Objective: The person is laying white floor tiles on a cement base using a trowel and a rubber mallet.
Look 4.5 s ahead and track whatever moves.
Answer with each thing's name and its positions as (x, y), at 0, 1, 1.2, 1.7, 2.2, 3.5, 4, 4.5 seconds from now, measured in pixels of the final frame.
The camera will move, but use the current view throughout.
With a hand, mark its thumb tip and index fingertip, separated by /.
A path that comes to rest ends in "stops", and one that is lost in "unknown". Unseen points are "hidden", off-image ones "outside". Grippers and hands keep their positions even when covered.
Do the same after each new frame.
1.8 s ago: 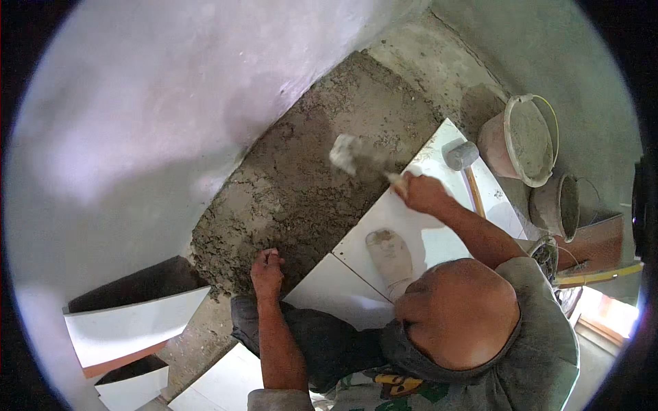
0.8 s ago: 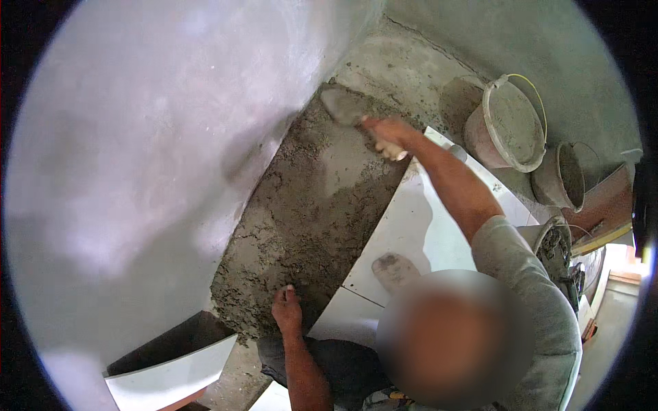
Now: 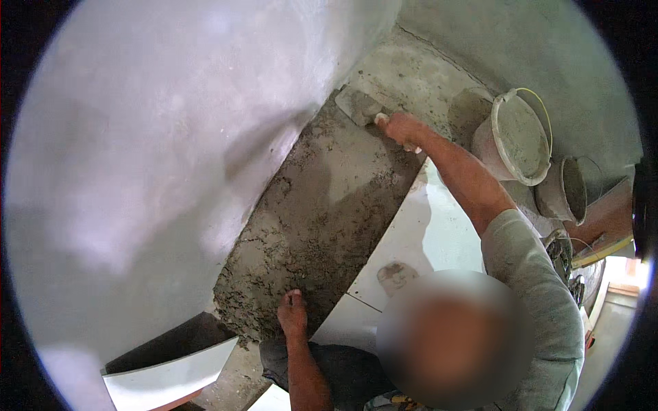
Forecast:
metal trowel with wooden handle: (367, 112) (294, 219) (339, 153) (345, 128) (339, 155) (408, 143) (347, 248) (352, 246)
left hand: (296, 292)/(296, 296) (297, 294)/(297, 296) (298, 290)/(298, 294) (298, 289)/(298, 291) (298, 288)/(299, 289) (314, 290)/(313, 291) (303, 285)/(302, 290) (296, 285)/(299, 291)
right hand: (373, 127)/(390, 134) (325, 233)/(340, 227) (353, 172)/(370, 175) (356, 143)/(371, 149) (350, 170)/(364, 177) (418, 171)/(428, 182) (370, 277)/(383, 266) (379, 268)/(391, 257)

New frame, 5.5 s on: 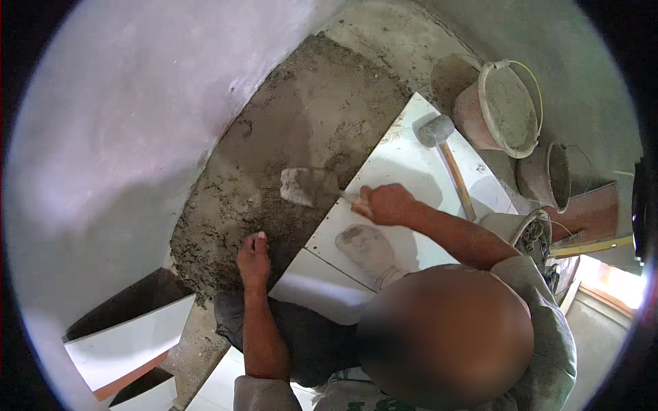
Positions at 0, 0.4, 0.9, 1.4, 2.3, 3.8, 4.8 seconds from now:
metal trowel with wooden handle: (320, 189) (343, 150) (380, 108) (324, 173) (538, 317) (528, 301) (537, 286)
left hand: (263, 235)/(262, 239) (322, 233)/(306, 226) (318, 210)/(303, 214) (293, 226)/(288, 225) (287, 212)/(288, 220) (268, 215)/(272, 217) (277, 217)/(275, 214)
right hand: (357, 210)/(370, 197) (379, 177)/(392, 169) (404, 137)/(417, 143) (357, 205)/(353, 196) (524, 353)/(531, 351) (516, 323)/(516, 329) (527, 311)/(524, 315)

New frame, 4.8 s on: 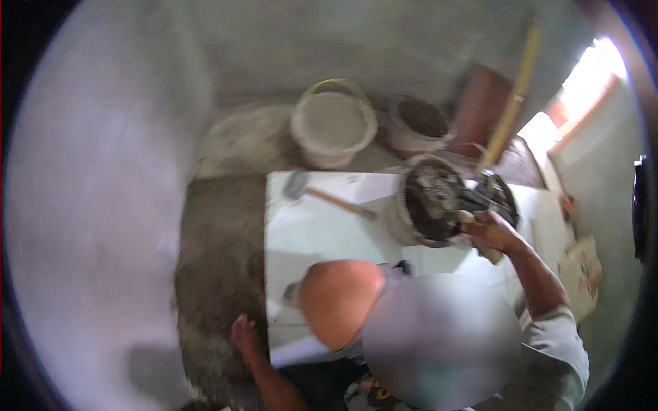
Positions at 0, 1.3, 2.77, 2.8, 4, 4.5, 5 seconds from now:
metal trowel with wooden handle: (450, 206) (206, 196) (201, 187) (202, 187) (205, 188) (195, 236) (203, 197)
left hand: (242, 321)/(242, 320) (262, 331)/(263, 333) (256, 325)/(263, 328) stops
right hand: (462, 228)/(467, 233) (225, 203)/(236, 198) (224, 186)/(231, 182) (225, 188)/(232, 185) (233, 184)/(236, 184) (227, 234)/(229, 232) (229, 198)/(231, 194)

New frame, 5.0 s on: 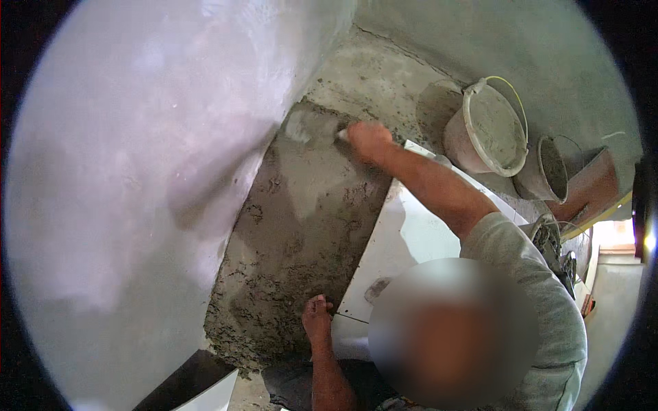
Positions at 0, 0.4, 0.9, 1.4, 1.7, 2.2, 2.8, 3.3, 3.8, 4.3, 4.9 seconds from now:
metal trowel with wooden handle: (319, 128) (297, 167) (266, 265) (304, 157) (273, 225) (302, 277) (556, 262) (566, 263) (541, 265) (534, 278) (539, 290)
left hand: (320, 297)/(323, 298) (324, 294)/(326, 295) (319, 302)/(323, 302) (326, 299)/(327, 298) (329, 296)/(330, 296) (339, 296)/(338, 298) (324, 286)/(328, 289) (322, 291)/(326, 291) (313, 294)/(317, 294) (329, 288)/(330, 287) (290, 300)/(291, 295)
right hand: (354, 146)/(357, 141) (333, 183)/(338, 176) (309, 268)/(308, 258) (334, 181)/(338, 174) (312, 251)/(313, 242) (357, 283)/(352, 272) (552, 305)/(559, 294) (562, 296)/(566, 290) (531, 302)/(533, 297) (528, 298)/(530, 293) (544, 298)/(541, 294)

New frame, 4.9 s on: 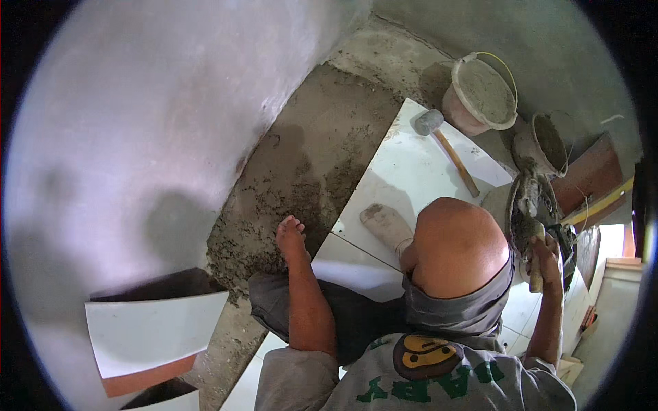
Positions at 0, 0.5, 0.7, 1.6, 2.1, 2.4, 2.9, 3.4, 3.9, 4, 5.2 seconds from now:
metal trowel with wooden handle: (531, 232) (372, 175) (335, 183) (323, 182) (330, 199) (325, 206) (321, 194) (294, 165) (332, 141) (326, 133) (345, 151)
left hand: (292, 216)/(293, 215) (281, 233)/(283, 231) (289, 248)/(291, 249) (324, 250)/(321, 252) stops
right hand: (536, 239)/(534, 239) (408, 192)/(410, 185) (383, 176)/(374, 165) (346, 170)/(354, 156) (356, 185)/(355, 170) (355, 188)/(357, 172) (342, 180)/(346, 165) (309, 154)/(325, 142) (360, 139)/(375, 129) (352, 132)/(373, 130) (371, 139)/(372, 123)

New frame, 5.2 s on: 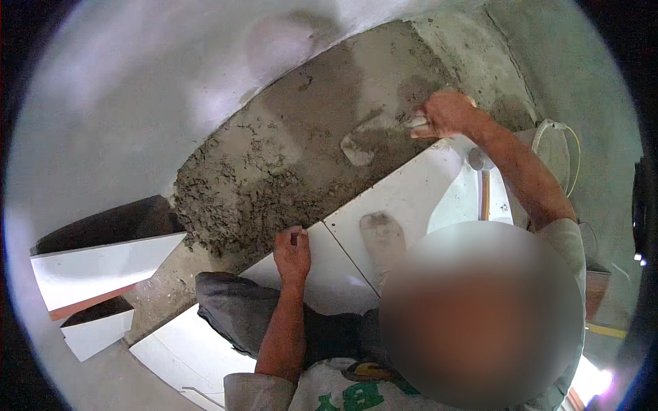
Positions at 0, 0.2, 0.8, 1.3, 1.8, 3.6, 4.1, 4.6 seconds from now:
metal trowel with wooden handle: (380, 135) (352, 128) (370, 159) (367, 147) (515, 185) (499, 326) (513, 325) (524, 323)
left hand: (306, 232)/(300, 230) (305, 232)/(299, 231) (345, 237)/(339, 222) (330, 225)/(311, 203) (343, 212)/(334, 201) unknown
right hand: (418, 139)/(427, 121) (402, 142)/(417, 122) (418, 178)/(418, 163) (410, 183)/(417, 174) (516, 243)/(527, 236) (486, 346)/(486, 356) (500, 346)/(493, 354) (514, 342)/(509, 344)

